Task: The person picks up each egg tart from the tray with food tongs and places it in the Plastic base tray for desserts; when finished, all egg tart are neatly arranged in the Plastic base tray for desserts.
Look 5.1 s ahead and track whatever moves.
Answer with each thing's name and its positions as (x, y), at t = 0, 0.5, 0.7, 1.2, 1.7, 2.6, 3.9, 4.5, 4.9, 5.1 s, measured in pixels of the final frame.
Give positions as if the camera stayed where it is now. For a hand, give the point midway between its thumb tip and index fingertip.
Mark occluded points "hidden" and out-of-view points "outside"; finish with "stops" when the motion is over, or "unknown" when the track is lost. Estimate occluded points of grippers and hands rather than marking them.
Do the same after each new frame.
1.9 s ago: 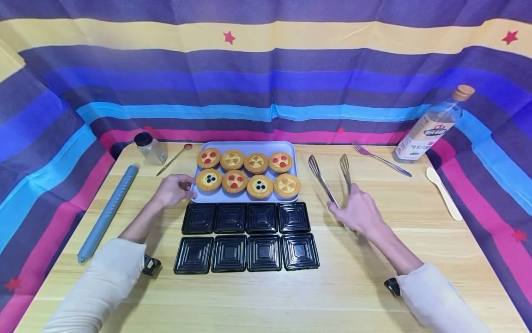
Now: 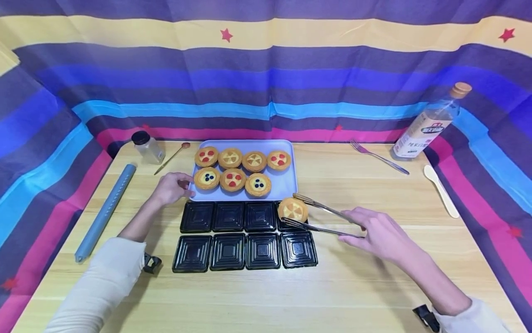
metal food tongs: (332, 220) (329, 217) (317, 206) (292, 195) (293, 195) (296, 222) (263, 186) (262, 213) stops
egg tart with blueberries: (258, 185) (258, 185) (258, 185) (258, 185) (259, 185) (259, 215) stops
egg tart with red berries: (233, 180) (233, 180) (233, 180) (233, 180) (233, 180) (233, 180) (233, 181) (227, 208) (229, 214) (228, 215)
right hand: (343, 227) (336, 223) (323, 214) (297, 200) (299, 202) (303, 226) (266, 191) (269, 217) (270, 223) (268, 221)

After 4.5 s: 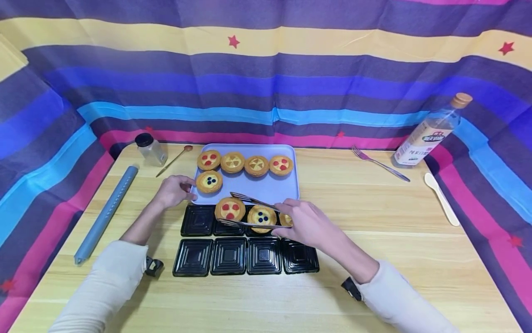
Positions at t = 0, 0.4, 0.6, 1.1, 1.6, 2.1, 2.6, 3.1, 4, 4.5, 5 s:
metal food tongs: (265, 217) (266, 222) (265, 220) (247, 193) (237, 188) (239, 188) (233, 214) (233, 219) (295, 180) (311, 178) (313, 178)
egg tart with blueberries: (209, 182) (209, 182) (209, 182) (209, 182) (209, 182) (208, 182) (196, 211) (197, 218) stops
right hand: (272, 221) (273, 227) (271, 225) (253, 199) (243, 193) (244, 193) (239, 218) (238, 225) (300, 187) (317, 182) (320, 182)

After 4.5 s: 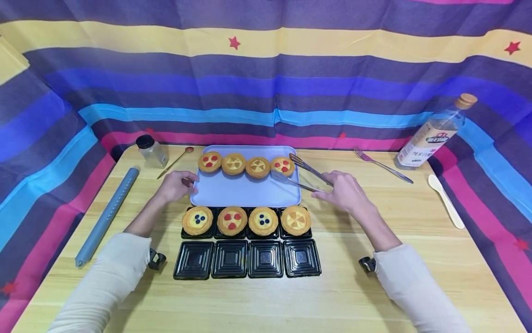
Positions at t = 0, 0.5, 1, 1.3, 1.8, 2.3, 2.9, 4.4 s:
metal food tongs: (313, 180) (314, 180) (334, 202) (346, 232) (356, 269) (353, 268) (334, 233) (292, 175)
egg tart with red berries: (283, 167) (284, 167) (292, 188) (299, 217) (305, 255) stops
right hand: (319, 184) (322, 184) (343, 209) (360, 241) (367, 278) (364, 278) (341, 241) (297, 179)

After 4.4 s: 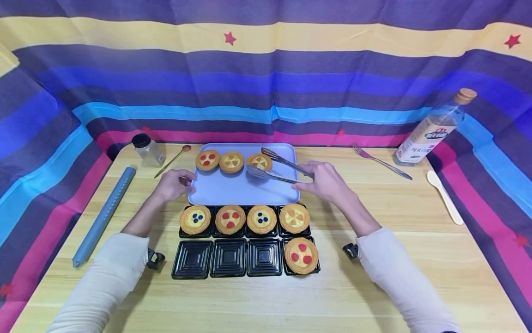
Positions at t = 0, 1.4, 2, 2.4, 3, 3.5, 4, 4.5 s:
metal food tongs: (290, 173) (306, 259) (304, 257) (286, 212) (262, 170) (259, 170) (266, 173) (275, 209)
egg tart with yellow fruit wedges: (259, 165) (264, 256) stops
egg tart with yellow fruit wedges: (232, 162) (232, 162) (232, 162) (232, 162) (232, 162) (232, 162) (236, 166) (232, 201)
right hand: (296, 177) (315, 264) (313, 263) (294, 217) (267, 175) (263, 175) (271, 179) (282, 215)

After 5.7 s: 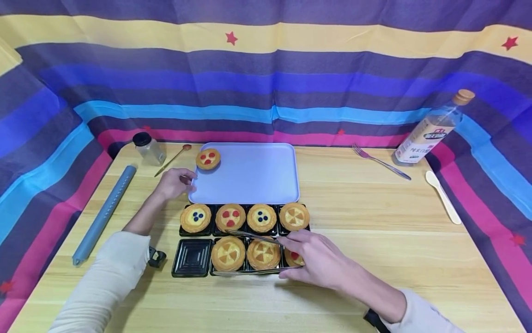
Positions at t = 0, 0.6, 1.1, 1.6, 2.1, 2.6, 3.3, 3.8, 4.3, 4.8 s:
metal food tongs: (269, 255) (250, 192) (240, 162) (235, 164) (240, 164) (250, 190) (235, 253) (231, 256) (245, 250) (329, 203)
egg tart with red berries: (208, 159) (208, 159) (208, 159) (208, 159) (211, 159) (213, 184) (191, 254) stops
right hand: (277, 260) (258, 198) (243, 168) (238, 172) (242, 170) (256, 196) (242, 256) (235, 259) (254, 254) (330, 208)

